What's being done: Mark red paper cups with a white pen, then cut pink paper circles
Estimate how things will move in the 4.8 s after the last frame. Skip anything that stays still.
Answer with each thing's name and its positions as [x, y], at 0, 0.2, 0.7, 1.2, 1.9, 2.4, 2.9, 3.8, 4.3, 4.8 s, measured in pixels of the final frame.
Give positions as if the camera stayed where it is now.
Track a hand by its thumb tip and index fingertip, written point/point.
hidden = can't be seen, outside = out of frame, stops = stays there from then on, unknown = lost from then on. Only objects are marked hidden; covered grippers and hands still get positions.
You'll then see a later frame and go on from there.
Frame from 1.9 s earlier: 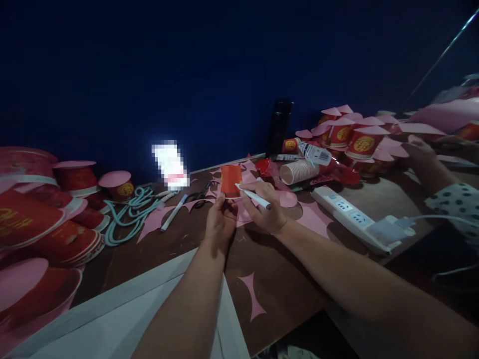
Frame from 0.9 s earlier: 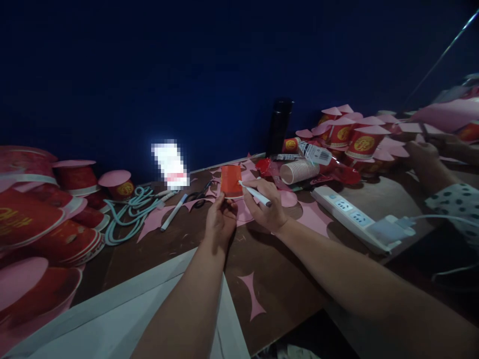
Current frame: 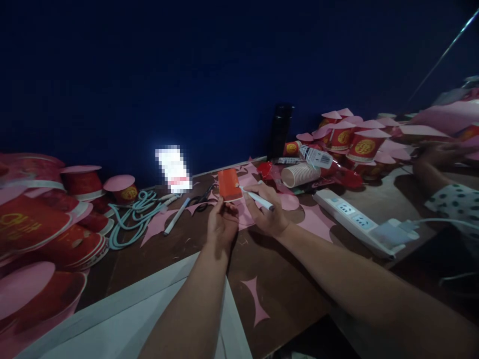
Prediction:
white marker pen: [258, 199] [255, 200] [252, 204] [250, 206] [252, 205] [252, 206] [252, 207] [251, 202] [252, 198] [253, 198]
right hand: [247, 198]/[244, 191] [245, 200]/[242, 193] [241, 204]/[238, 198] [240, 205]/[236, 200] [242, 204]/[236, 199] [241, 206]/[236, 200] [241, 206]/[236, 200] [243, 203]/[236, 194] [245, 200]/[239, 190] [246, 199]/[239, 189]

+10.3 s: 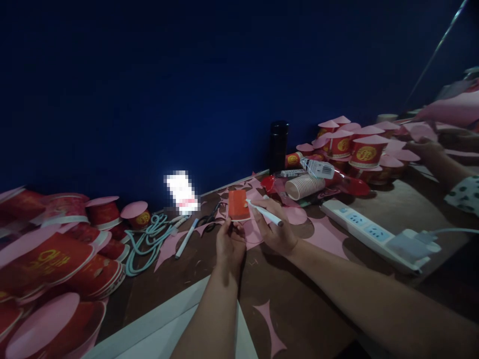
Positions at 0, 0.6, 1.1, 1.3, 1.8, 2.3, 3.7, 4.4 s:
right hand: [256, 213]/[251, 204] [254, 215]/[248, 207] [254, 214]/[248, 206] [253, 214]/[247, 206] [253, 215]/[247, 207] [254, 214]/[249, 208] [251, 219]/[245, 212] [249, 220]/[243, 213]

